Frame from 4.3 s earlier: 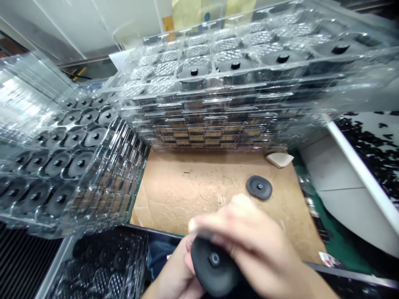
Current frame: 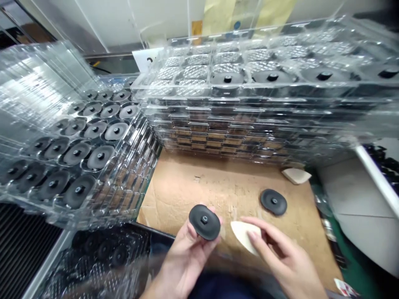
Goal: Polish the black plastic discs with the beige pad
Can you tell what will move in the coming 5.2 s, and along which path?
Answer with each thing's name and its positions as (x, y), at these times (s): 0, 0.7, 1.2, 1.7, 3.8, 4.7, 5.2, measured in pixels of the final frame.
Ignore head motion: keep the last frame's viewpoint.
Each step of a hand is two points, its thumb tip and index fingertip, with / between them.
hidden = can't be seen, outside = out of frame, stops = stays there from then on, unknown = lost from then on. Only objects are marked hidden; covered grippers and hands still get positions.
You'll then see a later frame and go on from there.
black oval plastic disc: (204, 222) (224, 248) (220, 243) (213, 231) (246, 297) (246, 261) (253, 290)
beige wedge-shaped pad: (246, 235) (226, 253) (243, 249) (238, 225) (238, 233) (246, 289) (242, 248)
left hand: (195, 221)/(201, 209) (232, 253)/(226, 232) (225, 246)/(218, 219) (211, 233)/(203, 207) (247, 283)/(256, 264) (245, 288)/(247, 248) outside/(258, 261)
right hand: (246, 231)/(240, 223) (232, 256)/(215, 249) (261, 269)/(241, 250) (245, 232)/(235, 227) (254, 243)/(234, 234) (290, 293)/(253, 275) (261, 258)/(230, 250)

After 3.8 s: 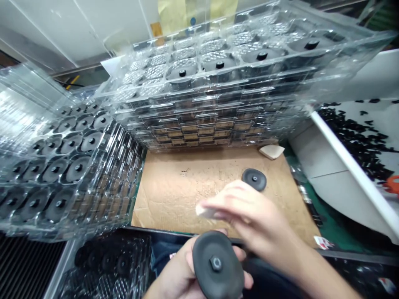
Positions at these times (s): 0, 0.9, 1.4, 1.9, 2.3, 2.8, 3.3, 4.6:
black oval plastic disc: (217, 265) (214, 233) (214, 254) (208, 234) (202, 221) (198, 210) (204, 242) (195, 230)
beige wedge-shaped pad: (206, 211) (204, 254) (205, 221) (200, 203) (223, 211) (182, 217) (208, 200) (219, 264)
left hand: (217, 253)/(227, 235) (207, 254)/(219, 223) (210, 264)/(226, 231) (203, 252)/(211, 219) (195, 229)/(196, 199) (194, 234)/(201, 210) (191, 251)/(204, 218) (189, 249)/(191, 208)
right hand: (220, 216)/(203, 212) (240, 248)/(212, 241) (217, 225)/(197, 226) (208, 211)/(195, 212) (221, 210)/(214, 203) (207, 226)/(189, 218) (222, 204)/(204, 204) (228, 244)/(215, 237)

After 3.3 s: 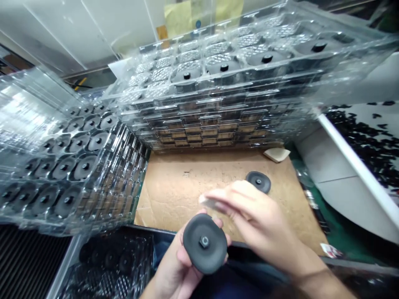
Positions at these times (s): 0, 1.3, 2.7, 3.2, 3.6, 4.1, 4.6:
black oval plastic disc: (204, 243) (196, 231) (191, 250) (199, 249) (193, 233) (188, 219) (190, 228)
beige wedge-shaped pad: (209, 202) (220, 266) (217, 220) (202, 224) (179, 240) (215, 224) (222, 213)
left hand: (192, 251)/(205, 219) (190, 249)/(193, 208) (175, 258)/(197, 220) (196, 256)/(210, 228) unknown
right hand: (224, 206)/(205, 205) (229, 246)/(216, 239) (224, 216)/(213, 210) (200, 233)/(185, 230) (195, 242)/(182, 245) (215, 214)/(208, 214) (222, 209)/(210, 206)

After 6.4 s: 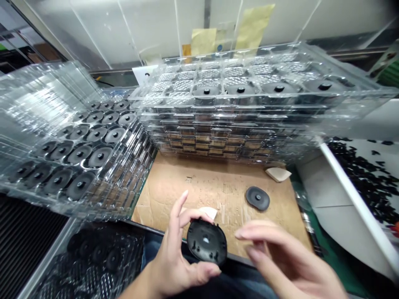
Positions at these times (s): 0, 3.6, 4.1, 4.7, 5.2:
black oval plastic disc: (206, 243) hidden hidden (222, 279) (181, 213)

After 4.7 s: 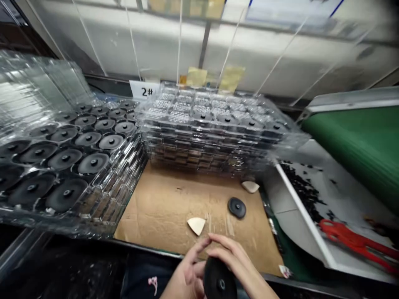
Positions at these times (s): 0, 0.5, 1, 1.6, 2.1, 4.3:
black oval plastic disc: (220, 281) (177, 222) (169, 218) (170, 217) (170, 218) hidden
beige wedge-shaped pad: (196, 225) (194, 222) (191, 216) (181, 210) (181, 214) hidden
left hand: (205, 281)/(210, 241) (169, 225)/(171, 211) (166, 220)/(161, 212) (169, 220)/(162, 212) (169, 220)/(162, 213) unknown
right hand: (217, 269)/(205, 249) (200, 235)/(197, 213) (193, 215)/(189, 211) (180, 216)/(174, 218) (180, 217)/(173, 219) (224, 233)/(208, 234)

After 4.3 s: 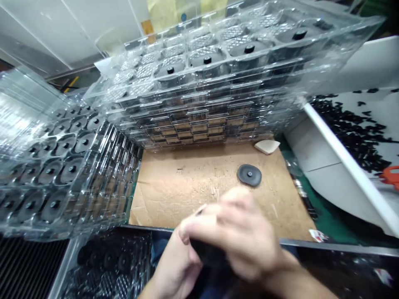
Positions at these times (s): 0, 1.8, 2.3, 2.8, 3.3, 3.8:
black oval plastic disc: hidden (201, 242) (202, 252) (211, 258) (218, 292) (191, 222)
beige wedge-shaped pad: hidden (222, 244) (214, 219) (219, 232) (189, 256) (226, 215)
right hand: (208, 225)/(192, 227) (228, 248)/(208, 240) (223, 216)/(213, 212) (222, 238)/(202, 238) (215, 262)/(191, 270) (223, 216)/(212, 206)

